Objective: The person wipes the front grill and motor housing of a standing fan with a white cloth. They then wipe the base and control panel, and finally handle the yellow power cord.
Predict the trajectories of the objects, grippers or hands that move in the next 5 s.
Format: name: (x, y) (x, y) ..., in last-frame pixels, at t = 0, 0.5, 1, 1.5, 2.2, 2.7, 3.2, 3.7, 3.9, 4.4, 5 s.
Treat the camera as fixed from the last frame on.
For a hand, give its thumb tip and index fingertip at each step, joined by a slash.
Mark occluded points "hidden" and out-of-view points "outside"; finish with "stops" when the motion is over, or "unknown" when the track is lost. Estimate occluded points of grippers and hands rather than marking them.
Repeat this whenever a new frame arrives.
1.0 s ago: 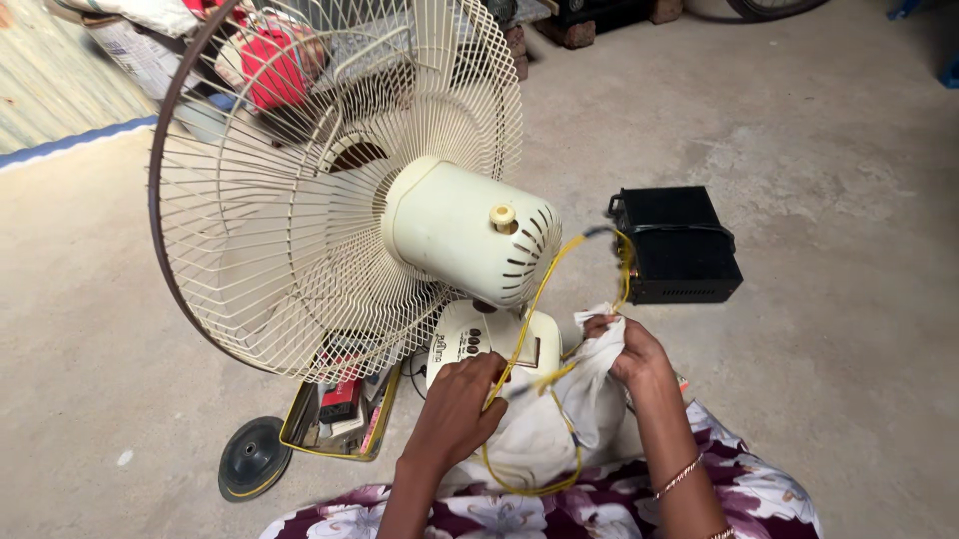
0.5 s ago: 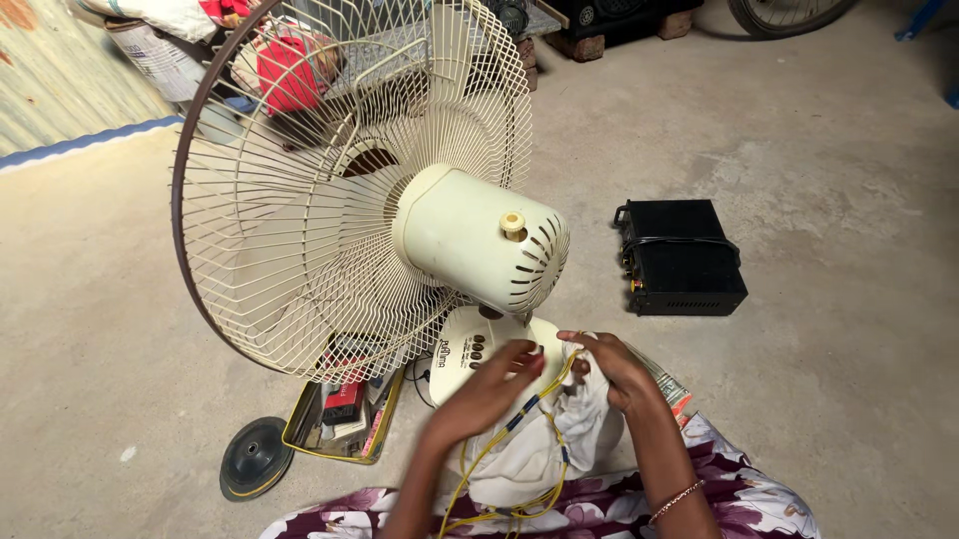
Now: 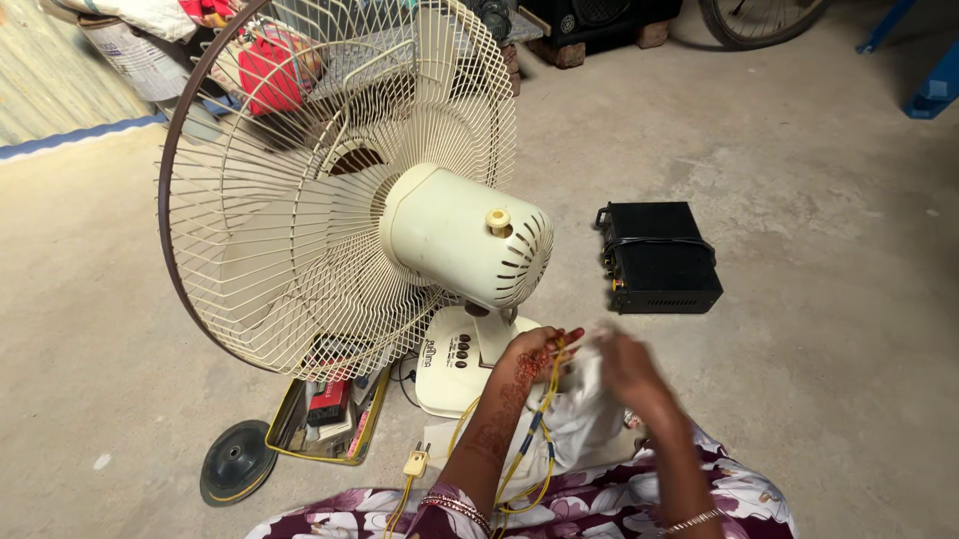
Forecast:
white cloth: (581, 407) (537, 425) (533, 430) (529, 429) (529, 410) (539, 414) (549, 406) (541, 417) stops
yellow power cord: (545, 401) (507, 425) (502, 424) (501, 424) (502, 399) (524, 381) (547, 332) (536, 353) stops
left hand: (556, 323)/(573, 335) (526, 337)/(526, 348) (534, 342)/(541, 351) (530, 343)/(537, 349) (513, 303)/(529, 319) (536, 307)/(536, 320) (540, 333)/(545, 335) (537, 344)/(541, 360) (523, 351)/(522, 374) stops
right hand: (606, 333)/(596, 347) (531, 336)/(528, 324) (550, 367)/(551, 360) (541, 360)/(545, 348) (541, 349)/(528, 330) (550, 348)/(547, 322) (575, 342)/(564, 314) (561, 339)/(547, 329) (553, 339)/(552, 355) (557, 353)/(548, 328) (551, 344)/(547, 331)

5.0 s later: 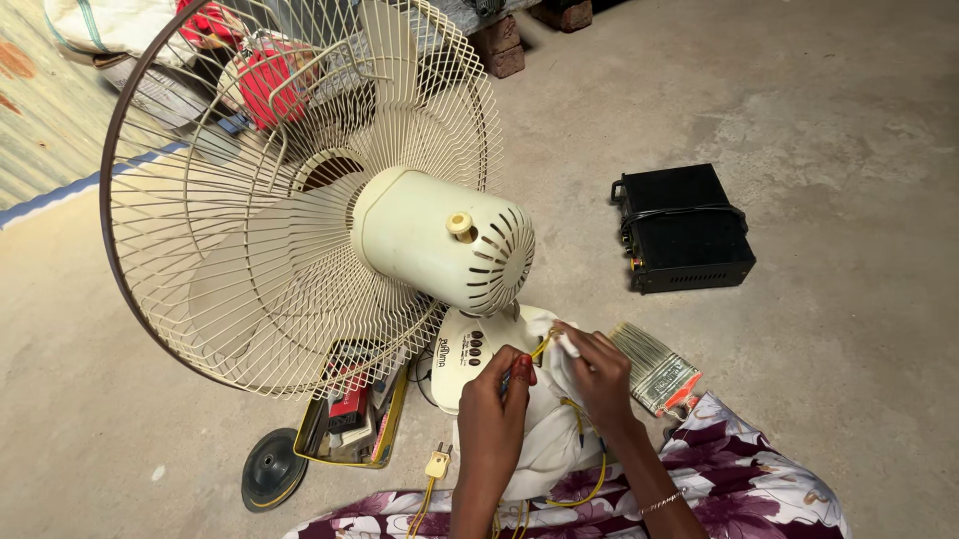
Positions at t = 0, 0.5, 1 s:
yellow power cord: (536, 353) (535, 358) (590, 315)
left hand: (525, 355)/(528, 383) (553, 359)/(535, 350) (545, 352)/(544, 358)
right hand: (561, 340)/(555, 328) (603, 331)/(590, 308) (557, 353)/(540, 319)

